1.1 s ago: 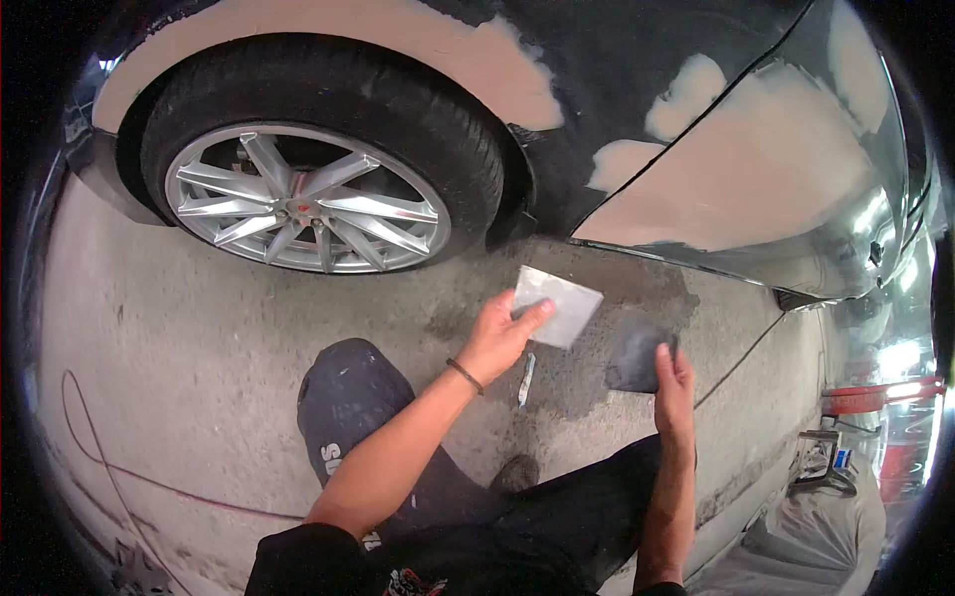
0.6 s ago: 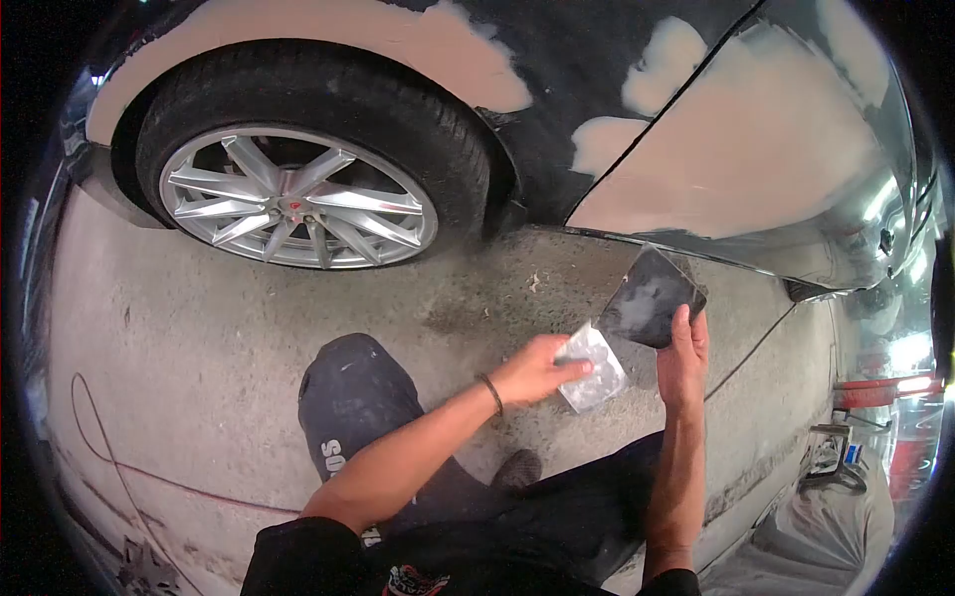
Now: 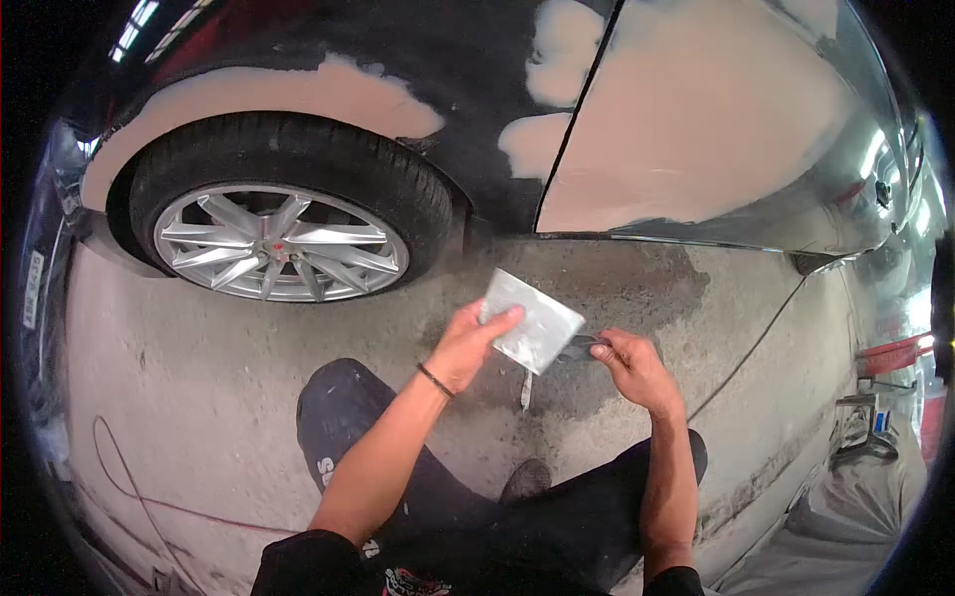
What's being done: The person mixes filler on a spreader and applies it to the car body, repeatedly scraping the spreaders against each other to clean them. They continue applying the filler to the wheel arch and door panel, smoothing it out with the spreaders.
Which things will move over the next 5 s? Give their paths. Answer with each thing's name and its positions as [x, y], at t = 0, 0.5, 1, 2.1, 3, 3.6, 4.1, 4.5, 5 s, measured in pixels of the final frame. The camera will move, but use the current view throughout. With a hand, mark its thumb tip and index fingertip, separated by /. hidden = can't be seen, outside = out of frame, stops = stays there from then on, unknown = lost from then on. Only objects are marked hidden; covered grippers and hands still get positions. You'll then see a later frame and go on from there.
light silver metal spreader: [531, 320] [562, 378] [548, 293] [601, 318] [550, 353] [577, 336] [555, 342] [599, 350] [611, 349]
dark gray metal spreader: [580, 347] [602, 317] [519, 308] [541, 331] [524, 338] [526, 324] [507, 328] [527, 344] [551, 350]
left hand: [516, 309]/[524, 307] [562, 371]/[561, 342] [508, 302]/[529, 295] [556, 341]/[558, 302] [539, 383]/[544, 359] [552, 360]/[550, 333] [539, 383]/[533, 374] [528, 322]/[557, 324] [565, 354]/[561, 329]
right hand: [602, 341]/[607, 351] [617, 320]/[609, 312] [572, 337]/[563, 342] [598, 309]/[606, 300] [537, 362]/[546, 339] [562, 333]/[570, 323] [547, 355]/[560, 330] [601, 345]/[593, 325] [627, 331]/[604, 320]

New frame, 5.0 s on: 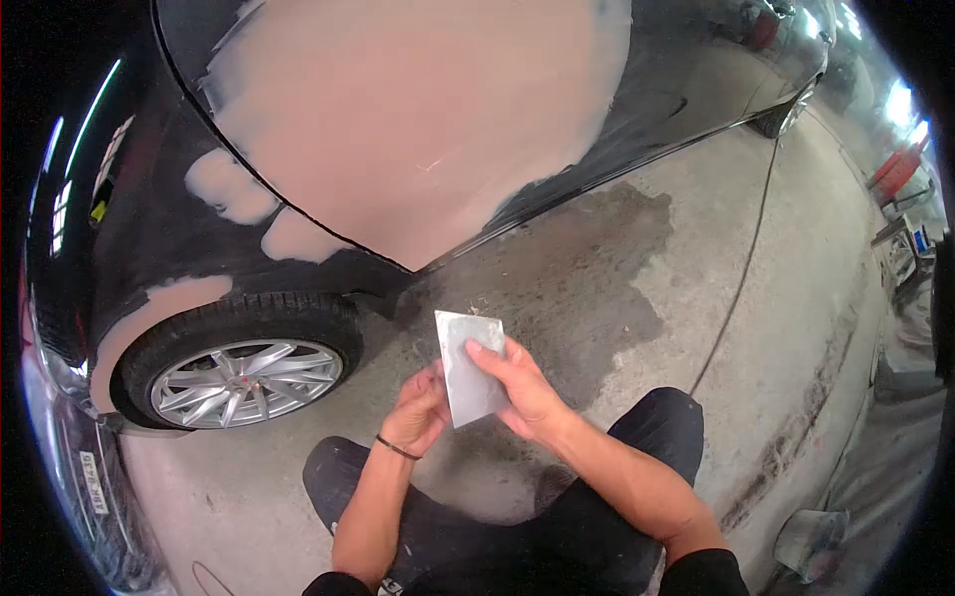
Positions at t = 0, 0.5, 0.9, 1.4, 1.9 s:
light silver metal spreader: [472, 365] [475, 366] [476, 331] [417, 364] [417, 374]
dark gray metal spreader: [437, 383] [388, 350] [413, 367] [387, 393] [412, 402]
left hand: [439, 385]/[452, 355] [388, 361]/[393, 348] [416, 378]/[419, 371] [409, 402]/[395, 369] [432, 413]/[429, 394]
right hand: [473, 342]/[459, 338] [472, 349]/[463, 352] [465, 324]/[484, 307] [398, 370]/[415, 349] [402, 379]/[416, 356]

